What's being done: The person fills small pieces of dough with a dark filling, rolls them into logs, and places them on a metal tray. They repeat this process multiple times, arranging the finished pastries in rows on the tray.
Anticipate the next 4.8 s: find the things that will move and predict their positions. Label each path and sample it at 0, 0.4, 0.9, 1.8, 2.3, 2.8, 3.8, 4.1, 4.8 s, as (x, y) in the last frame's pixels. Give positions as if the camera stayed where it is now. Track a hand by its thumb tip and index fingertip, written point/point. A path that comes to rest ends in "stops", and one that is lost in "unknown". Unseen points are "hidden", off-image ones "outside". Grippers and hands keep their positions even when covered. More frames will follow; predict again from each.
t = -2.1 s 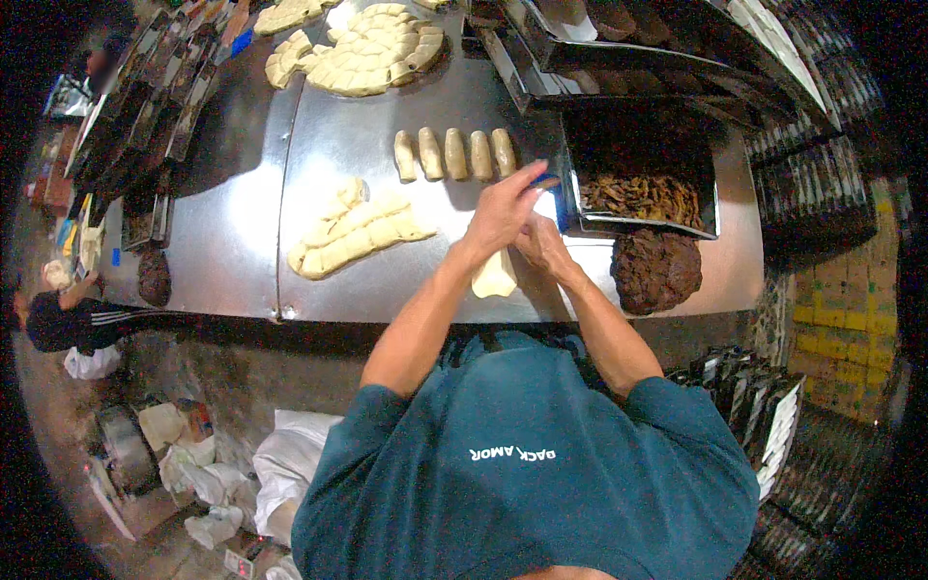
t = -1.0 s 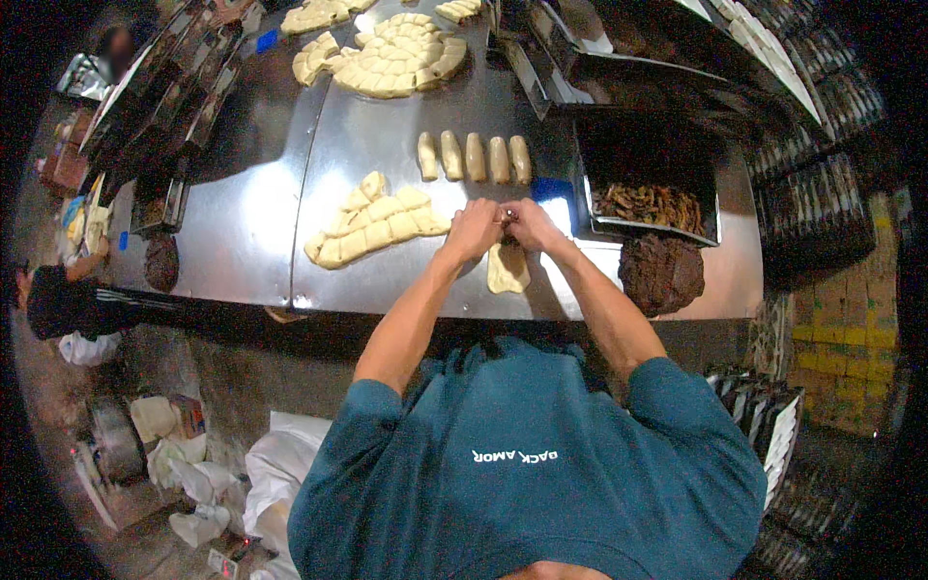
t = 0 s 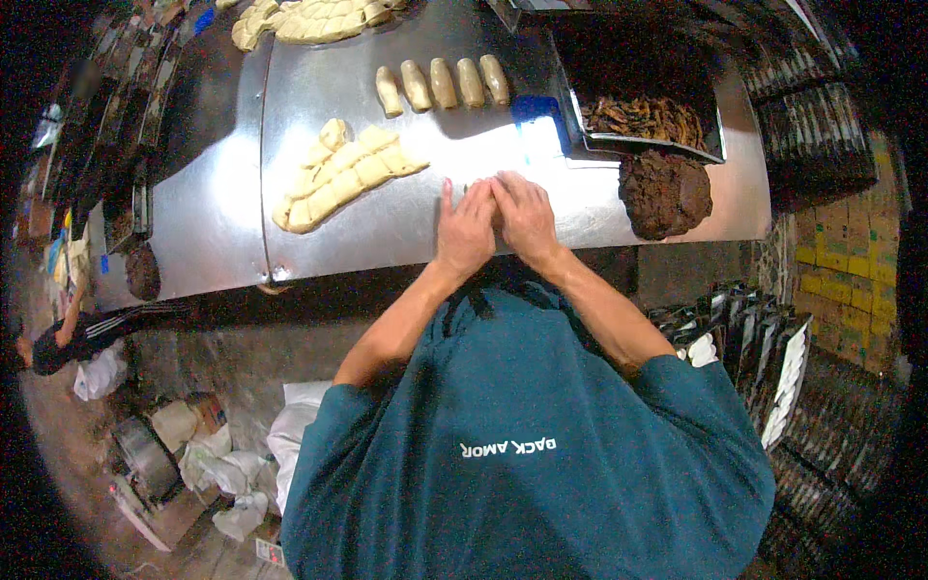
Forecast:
pale dough piece: (494, 207) (493, 209) (502, 219) (510, 217) (492, 224) (497, 223) (361, 100) stops
pale dough piece: (377, 138) (377, 138) (377, 138) (377, 138) (377, 138) (377, 138) (377, 138) (377, 138) (404, 131)
left hand: (486, 219)/(491, 197) (489, 236)/(494, 224) (495, 257)/(503, 243) (499, 228)/(489, 190) (452, 242)/(437, 221) (449, 238)/(442, 226) (253, 269)/(257, 257) (299, 252)/(303, 240) (413, 200)/(399, 164)
right hand: (505, 212)/(499, 186) (511, 231)/(503, 208) (521, 250)/(513, 230) (545, 198)/(545, 177) (495, 239)/(496, 192) (515, 226)/(509, 186) (377, 98)/(402, 97) (399, 138)/(416, 128) (421, 113)/(430, 110)

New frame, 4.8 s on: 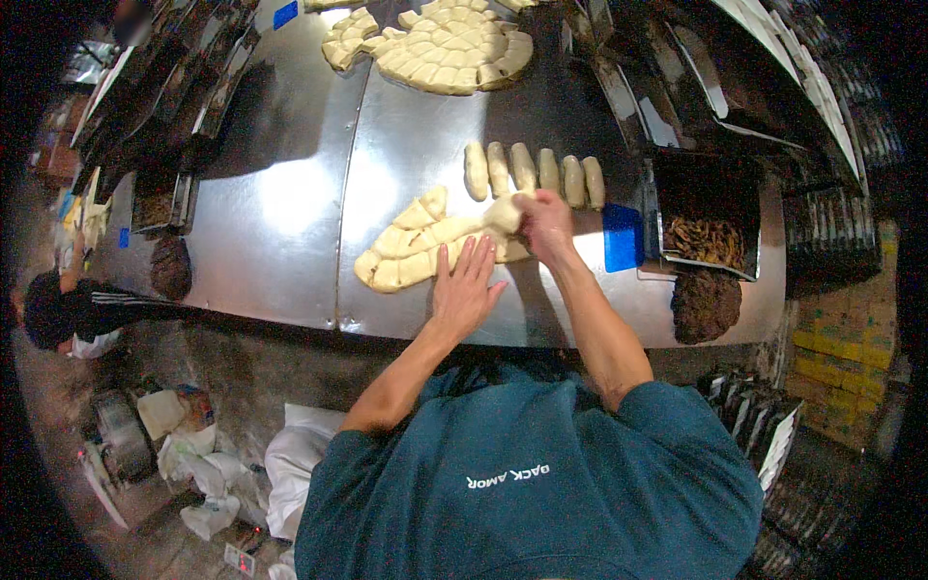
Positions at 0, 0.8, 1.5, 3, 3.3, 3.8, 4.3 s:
pale dough piece: (506, 215) (603, 270) (779, 229) (560, 281) (563, 290) stops
left hand: (500, 282)/(493, 245) (588, 251)/(576, 260) (531, 286)/(533, 273) (566, 351)/(568, 315) (559, 356)/(560, 322) (572, 296)/(563, 259) (564, 302)/(561, 265)
right hand: (522, 198)/(528, 196) (614, 249)/(593, 256) (779, 289)/(769, 267) (595, 266)/(586, 250) (575, 273)/(566, 252) (655, 263)/(659, 259) (672, 228)/(665, 218)

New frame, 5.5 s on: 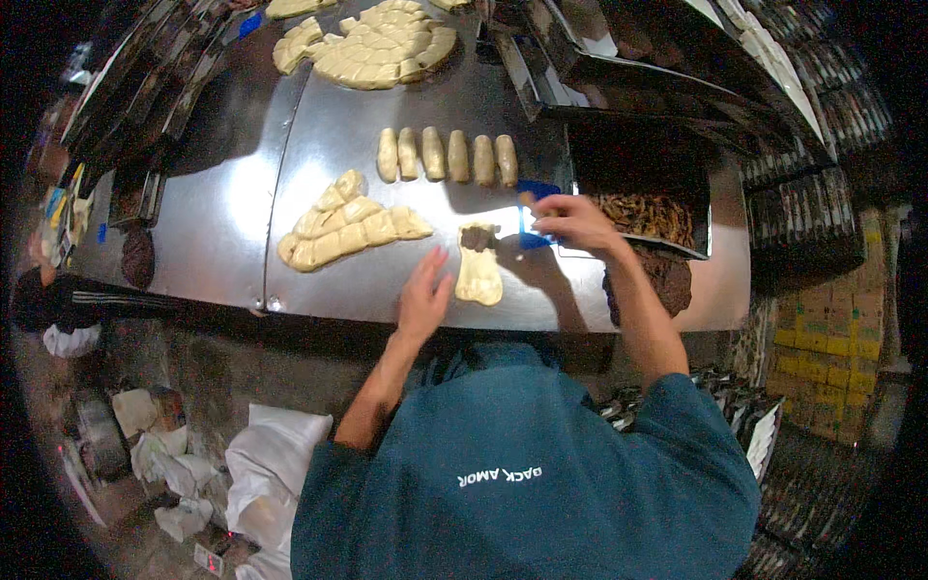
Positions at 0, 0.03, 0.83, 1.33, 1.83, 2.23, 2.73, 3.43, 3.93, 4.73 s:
pale dough piece: (478, 268) (478, 268) (478, 268) (481, 270) (483, 272) (484, 268) (480, 262) (482, 271) (482, 274) (482, 290)
brown filling strip: (528, 207) (506, 206) (484, 235) (474, 232) hidden hidden hidden hidden hidden hidden
left hand: (450, 280)/(447, 250) (445, 272)/(440, 241) (468, 240)/(470, 229) (467, 242)/(459, 212) (483, 246)/(482, 230) (474, 231)/(472, 221) (470, 287)/(473, 263) (463, 311)/(473, 294) (461, 319)/(471, 301) (461, 328)/(471, 315)
right hand: (537, 227)/(534, 216) (518, 232)/(515, 219) (506, 237)/(503, 229) (489, 232)/(484, 207) (489, 240)/(485, 228) (492, 229)/(486, 214) (493, 278)/(489, 253) (482, 309)/(482, 287) (482, 313)/(481, 289) (481, 328)/(483, 304)

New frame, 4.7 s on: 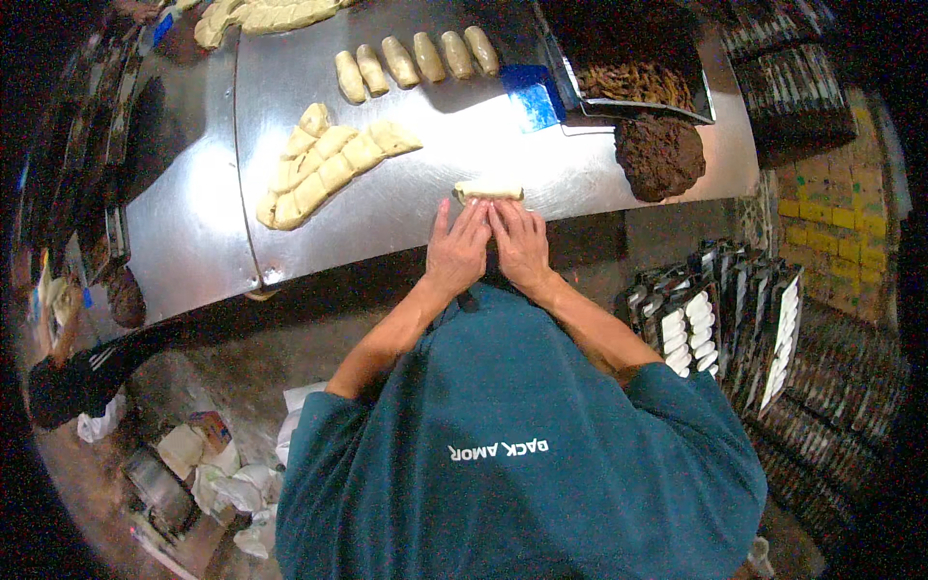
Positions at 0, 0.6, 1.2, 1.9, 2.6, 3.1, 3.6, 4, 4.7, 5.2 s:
pale dough piece: (489, 190) (495, 201) (487, 206) (498, 181) (493, 171) (338, 88) (335, 80) (347, 88) (326, 84) (338, 91)
pale dough piece: (313, 117) (313, 117) (313, 117) (313, 117) (313, 117) (313, 117) (319, 124) (317, 125) (310, 126) (516, 143)
left hand: (478, 237)/(485, 219) (477, 212)/(479, 199) (476, 232)/(454, 193) (430, 202)/(435, 189) (343, 268)/(343, 256) (238, 296)/(237, 283) (302, 130)/(302, 119) (331, 121)/(326, 114) (309, 160)/(308, 140) (342, 91)/(318, 78)
right hand: (499, 230)/(494, 204) (511, 215)/(503, 198) (505, 208)/(497, 176) (447, 164)/(447, 131) (477, 161)/(479, 161) (331, 81)/(339, 70) (336, 110)/(351, 103) (329, 62)/(335, 54) (318, 123)/(322, 113) (520, 146)/(523, 125)

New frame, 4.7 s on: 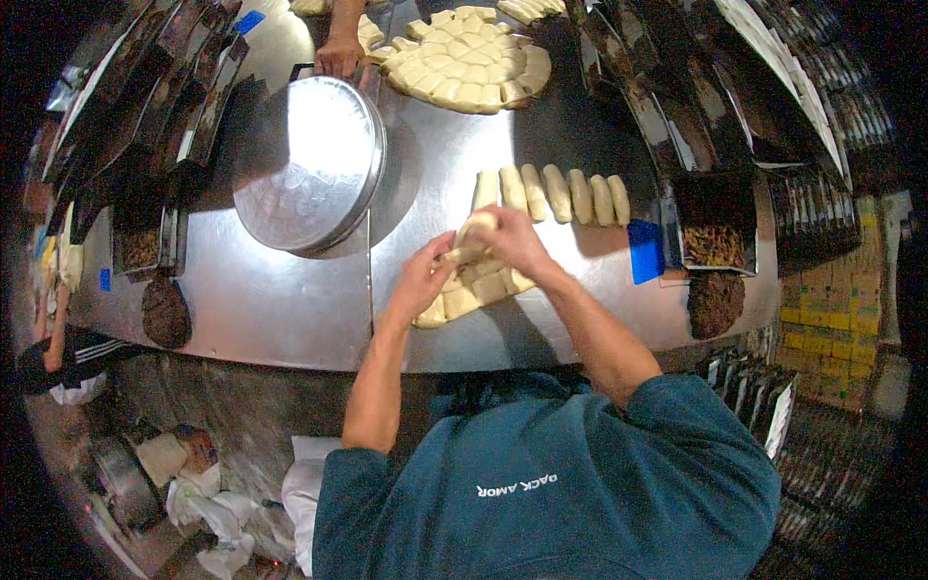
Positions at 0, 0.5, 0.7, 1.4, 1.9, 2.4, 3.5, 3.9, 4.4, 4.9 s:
pale dough piece: (473, 236) (633, 295) (626, 312) (611, 334) (651, 332) (636, 326) (596, 307) (605, 310) stops
dab of dark brown paste: hidden hidden hidden hidden hidden hidden (703, 302) (712, 302) (609, 287) (611, 284)
left hand: (453, 263)/(452, 241) (486, 197)/(459, 172) (484, 205)/(450, 176) (600, 328)/(587, 298) (644, 313)/(626, 317) (586, 298)/(592, 290) (602, 308)/(591, 272) (616, 369)/(633, 337) (592, 379)/(612, 354) (519, 350)/(515, 332)
right hand: (475, 232)/(474, 219) (629, 293)/(633, 275) (612, 317)/(616, 300) (613, 317)/(604, 289) (649, 279)/(625, 304) (679, 262)/(657, 278) (687, 318)/(687, 312) (702, 289)/(695, 282) (607, 303)/(597, 283) (661, 245)/(656, 231)

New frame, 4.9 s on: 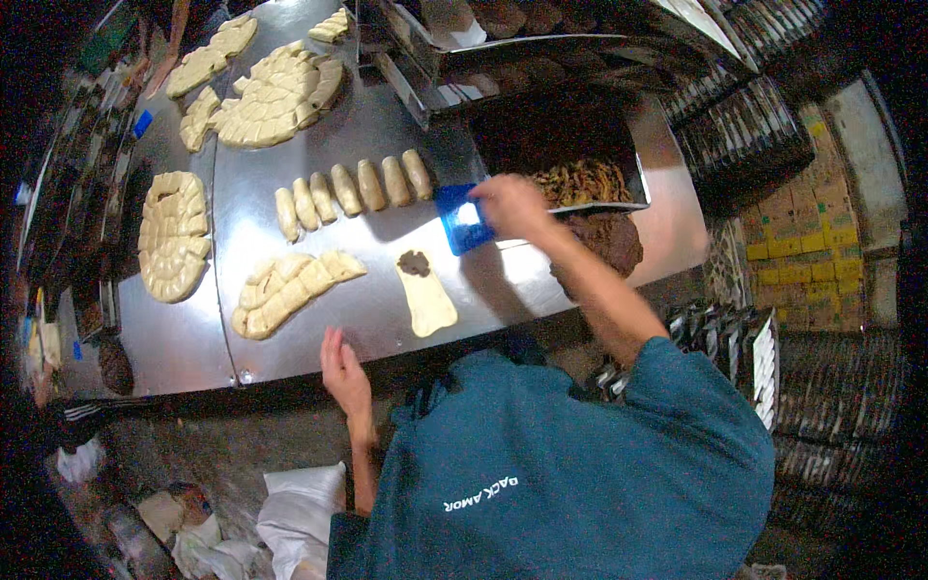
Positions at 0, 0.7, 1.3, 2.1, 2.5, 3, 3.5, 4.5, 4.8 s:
brown filling strip: hidden (517, 191) (488, 189) (411, 263) (419, 259) (419, 259) hidden hidden hidden
brown filling strip: hidden hidden hidden hidden hidden (521, 177) (420, 261) hidden hidden
left hand: (345, 348)/(339, 331) (391, 336)/(393, 321) (354, 351)/(355, 338) (414, 273)/(410, 261) (433, 293)/(415, 264) (398, 331)/(393, 313) (417, 273)/(413, 254) (420, 291)/(418, 281) (413, 308)/(415, 291)
right hand: (483, 206)/(476, 193) (519, 196)/(526, 191) (499, 205)/(496, 201) (427, 268)/(418, 262) (516, 190)/(516, 185) (521, 182)/(522, 185) (429, 262)/(422, 257) (438, 293)/(424, 274) (435, 301)/(426, 276)

